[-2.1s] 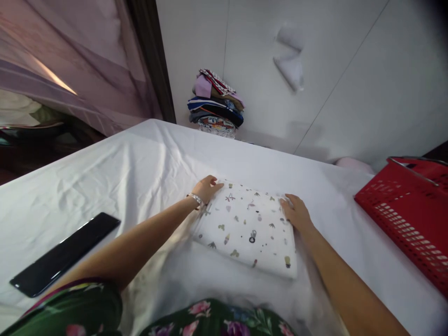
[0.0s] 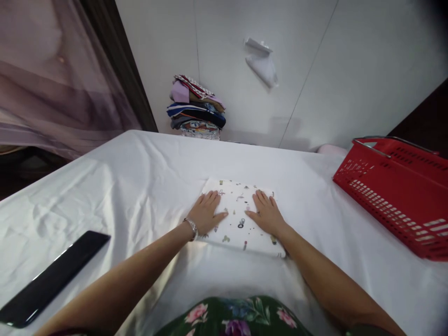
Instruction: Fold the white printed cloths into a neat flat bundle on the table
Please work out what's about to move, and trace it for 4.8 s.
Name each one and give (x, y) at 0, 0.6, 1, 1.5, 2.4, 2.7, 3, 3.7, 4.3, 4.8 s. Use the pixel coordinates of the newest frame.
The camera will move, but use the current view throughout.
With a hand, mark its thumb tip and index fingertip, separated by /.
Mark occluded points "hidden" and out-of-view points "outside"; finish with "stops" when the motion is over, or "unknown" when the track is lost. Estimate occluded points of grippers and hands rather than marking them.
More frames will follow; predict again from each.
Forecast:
left hand: (225, 213)/(222, 197) (220, 184)/(222, 184) (219, 180)/(220, 181) (233, 196)/(233, 185) (224, 202)/(219, 187) (222, 199)/(218, 186) (203, 200)/(197, 194) (204, 205)/(198, 201) (211, 214)/(205, 199) (209, 215)/(205, 201)
right hand: (248, 212)/(253, 195) (260, 192)/(256, 189) (259, 188)/(258, 190) (259, 188)/(258, 190) (237, 204)/(238, 190) (248, 207)/(249, 193) (275, 218)/(282, 205) (272, 216)/(281, 204) (280, 203)/(288, 196) (275, 193)/(280, 186)

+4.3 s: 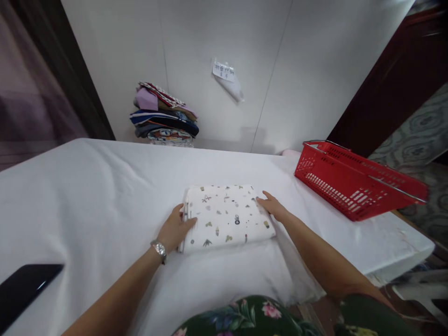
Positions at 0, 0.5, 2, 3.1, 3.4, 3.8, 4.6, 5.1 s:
left hand: (194, 217)/(186, 205) (192, 220)/(186, 206) (186, 253)/(177, 261) (187, 236)/(179, 248) (189, 225)/(183, 235) (186, 224)/(182, 231) (190, 217)/(185, 225) (209, 219)/(199, 205)
right hand: (257, 198)/(263, 192) (252, 191)/(256, 185) (231, 250)/(224, 226) unknown

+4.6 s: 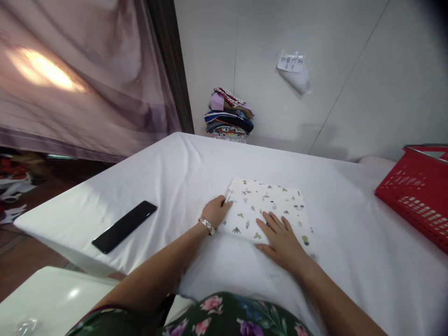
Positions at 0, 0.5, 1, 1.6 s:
left hand: (230, 201)/(226, 207) (246, 209)/(240, 194) (244, 206)/(238, 193) (233, 195)/(226, 188)

